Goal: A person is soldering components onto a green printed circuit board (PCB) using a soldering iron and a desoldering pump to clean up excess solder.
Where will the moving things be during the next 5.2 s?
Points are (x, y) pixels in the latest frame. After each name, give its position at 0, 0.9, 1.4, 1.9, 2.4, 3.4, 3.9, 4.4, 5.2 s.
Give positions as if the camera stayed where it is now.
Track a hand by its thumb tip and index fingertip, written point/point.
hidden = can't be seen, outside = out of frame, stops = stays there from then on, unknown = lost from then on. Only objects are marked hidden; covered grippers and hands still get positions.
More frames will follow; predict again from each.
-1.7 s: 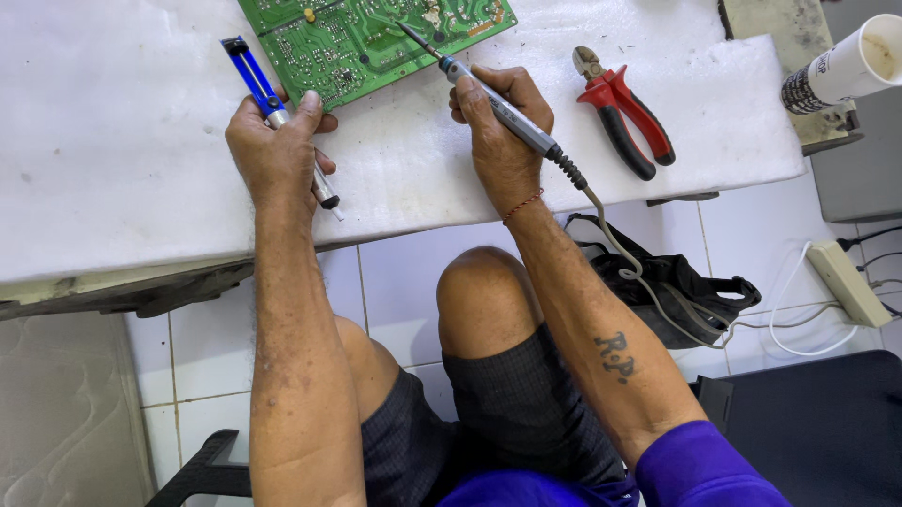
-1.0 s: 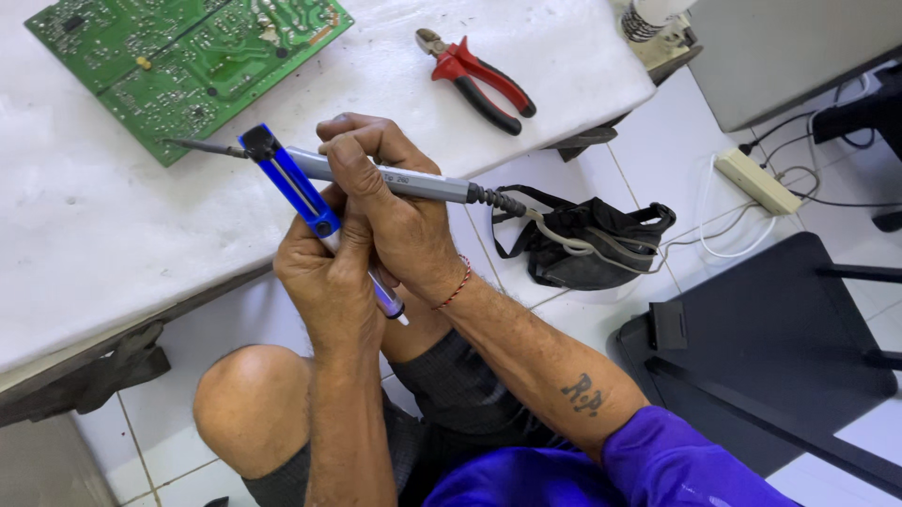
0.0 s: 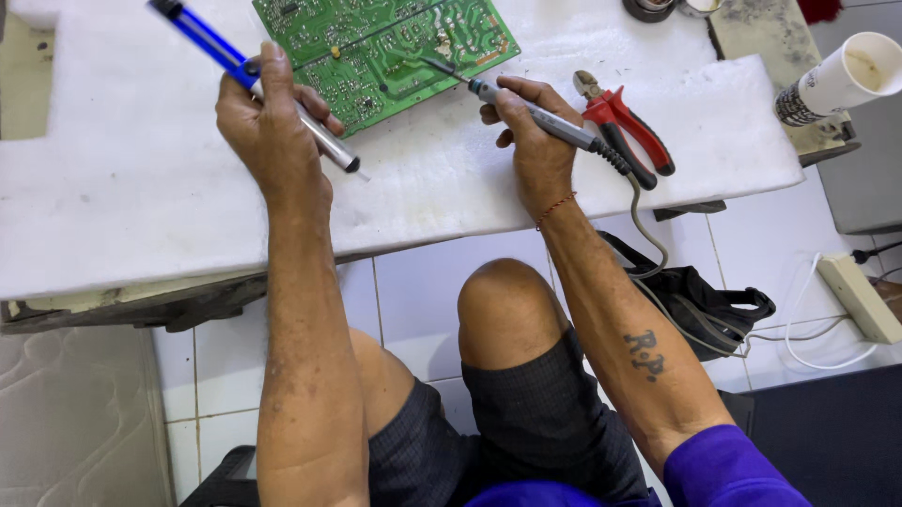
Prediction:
grey soldering iron: (536, 115) (523, 127) (518, 133) (517, 128) (513, 131) (468, 172) (473, 172) (508, 138) (535, 106)
blue and silver desoldering pump: (261, 87) (303, 129) (296, 126) (291, 127) (290, 125) (282, 126) (282, 125) (284, 128) (275, 124)
left hand: (270, 46)/(277, 62) (328, 110)/(324, 124) (325, 113)/(315, 110) (323, 112)/(308, 104) (322, 112)/(305, 99) (318, 115)/(300, 101) stops
right hand: (501, 96)/(497, 82) (488, 109)/(493, 110) (483, 115)/(487, 111) (486, 112)/(491, 109) (483, 115)/(490, 113) (442, 152)/(446, 144) (446, 151)/(452, 143) (473, 122)/(480, 118) (498, 87)/(510, 106)

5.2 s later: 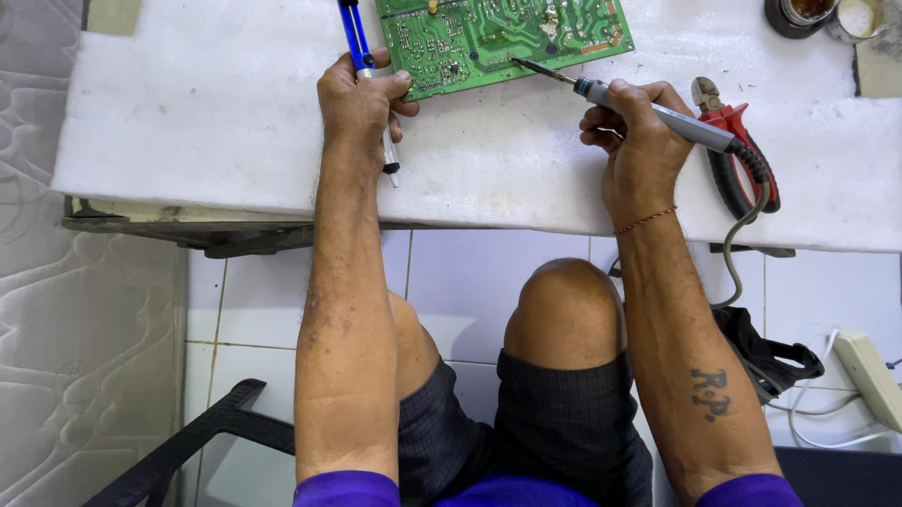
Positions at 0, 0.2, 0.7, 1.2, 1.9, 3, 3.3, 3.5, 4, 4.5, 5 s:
grey soldering iron: (653, 113) (654, 128) (647, 148) (634, 135) (604, 140) (638, 135) (625, 136) (619, 140) (577, 161) (617, 144) (636, 128)
green printed circuit board: (493, 11) (496, 7) (498, 22) (490, 28) stops
left hand: (407, 78)/(392, 59) (402, 83)/(389, 62) (400, 87)/(386, 64) (396, 89)/(389, 84) stops
right hand: (617, 84)/(624, 107) (618, 100)/(626, 124) (608, 122)/(611, 141) (599, 105)/(607, 124) (567, 116)/(574, 114) (613, 106)/(620, 119) (594, 109)/(599, 119) (587, 114)/(591, 113) (545, 140)/(565, 131) (583, 115)/(590, 125) (611, 94)/(618, 119)

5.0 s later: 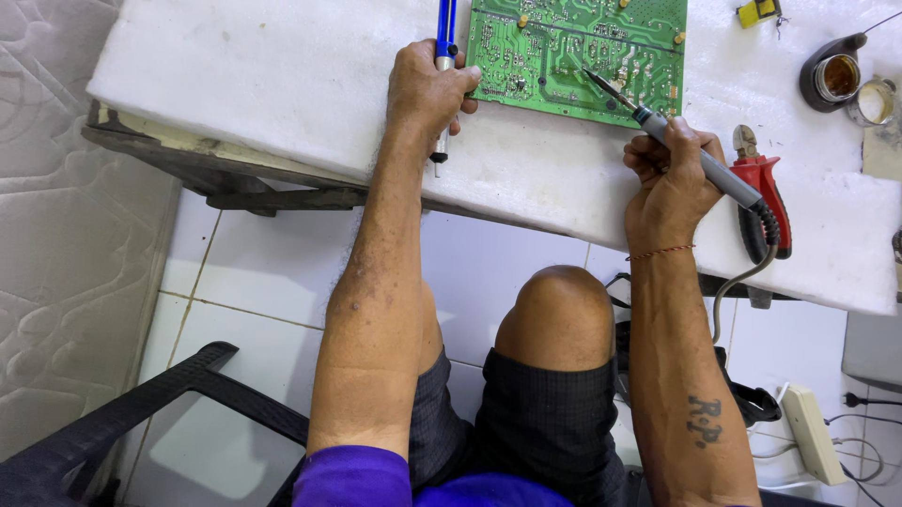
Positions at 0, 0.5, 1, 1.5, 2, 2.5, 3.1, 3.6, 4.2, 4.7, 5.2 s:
blue and silver desoldering pump: (444, 63) (443, 65) (435, 117) (441, 64) (441, 68) (447, 70) (449, 73) (448, 71) (448, 97) (441, 145) (448, 81)
green printed circuit board: (578, 32) (581, 36) (577, 86) (579, 61) (570, 55) (576, 67) (582, 79) (579, 77) (585, 90) (582, 101) (578, 89)
left hand: (474, 72)/(465, 66) (475, 73)/(465, 66) (470, 76)/(467, 61) (474, 73)/(462, 77) (467, 77)/(462, 75) (475, 77)/(465, 67) (480, 74)/(466, 76) (479, 77)/(466, 74) (481, 81)/(478, 82) (474, 91)/(485, 81) (481, 84)/(471, 78)
right hand: (679, 120)/(678, 144) (664, 125)/(662, 142) (666, 130)/(671, 151) (668, 128)/(670, 151) (675, 116)/(680, 131) (671, 130)/(677, 152) (670, 127)/(663, 141) (664, 132)/(659, 138) (672, 129)/(670, 151) (680, 126)/(676, 129) (666, 128)/(660, 140)

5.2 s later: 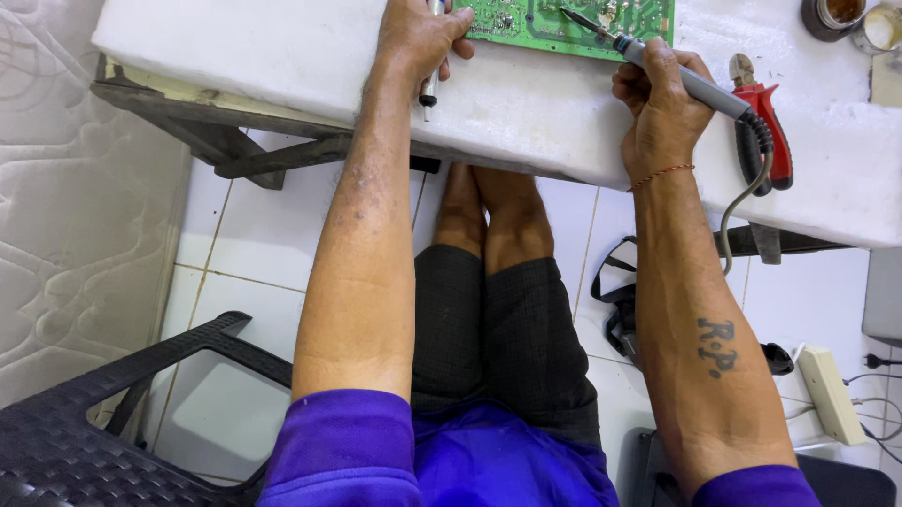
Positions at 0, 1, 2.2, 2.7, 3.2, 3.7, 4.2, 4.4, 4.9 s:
grey soldering iron: (682, 76) (673, 85) (687, 69) (672, 74) (667, 75) (666, 78) stops
green printed circuit board: (567, 11) (570, 3) outside outside outside outside stops
left hand: (469, 13)/(458, 7) (470, 2)/(462, 5) (471, 4)/outside (475, 3)/outside (474, 3)/outside (473, 3)/outside (473, 4)/(452, 5) stops
right hand: (655, 42)/(651, 57) (650, 51)/(645, 49) (660, 34)/(664, 60) (648, 38)/(645, 59) (636, 38)/(631, 53) (637, 43)/(633, 55) (627, 44)/(626, 46) stops

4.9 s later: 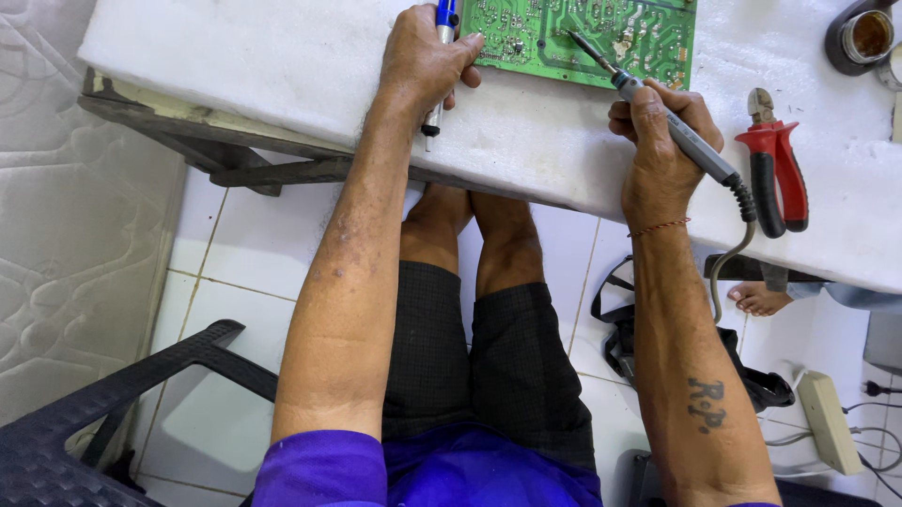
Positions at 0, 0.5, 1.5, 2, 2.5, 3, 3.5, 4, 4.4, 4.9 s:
blue and silver desoldering pump: (445, 34) (443, 38) (441, 34) (443, 37) outside outside outside outside stops
green printed circuit board: (581, 17) outside stops
left hand: (482, 37)/(461, 37) (478, 40)/(465, 39) (477, 34)/(461, 39) (477, 37)/(464, 40) outside outside outside outside outside outside

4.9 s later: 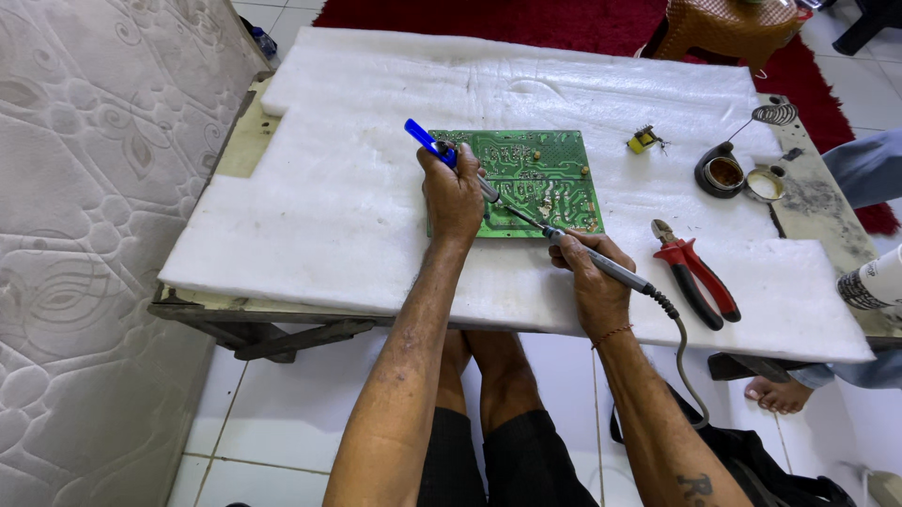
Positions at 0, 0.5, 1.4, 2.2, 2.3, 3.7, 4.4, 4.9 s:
grey soldering iron: (593, 258) (594, 260) (604, 261) (597, 261) (598, 264) (593, 270) (577, 273) (578, 273)
blue and silver desoldering pump: (457, 165) (460, 168) (469, 166) (416, 192) (422, 193) stops
left hand: (466, 144)/(455, 147) (468, 148)/(455, 150) (477, 146)/(461, 143) (399, 175)/(402, 178) (403, 176)/(406, 179) (416, 180)/(413, 177) stops
right hand: (564, 237)/(564, 233) (565, 242)/(563, 241) (575, 241)/(572, 241) (569, 241)/(567, 240) (567, 243)/(566, 242) (561, 250)/(564, 246) (549, 257)/(554, 248) (551, 255)/(554, 247)

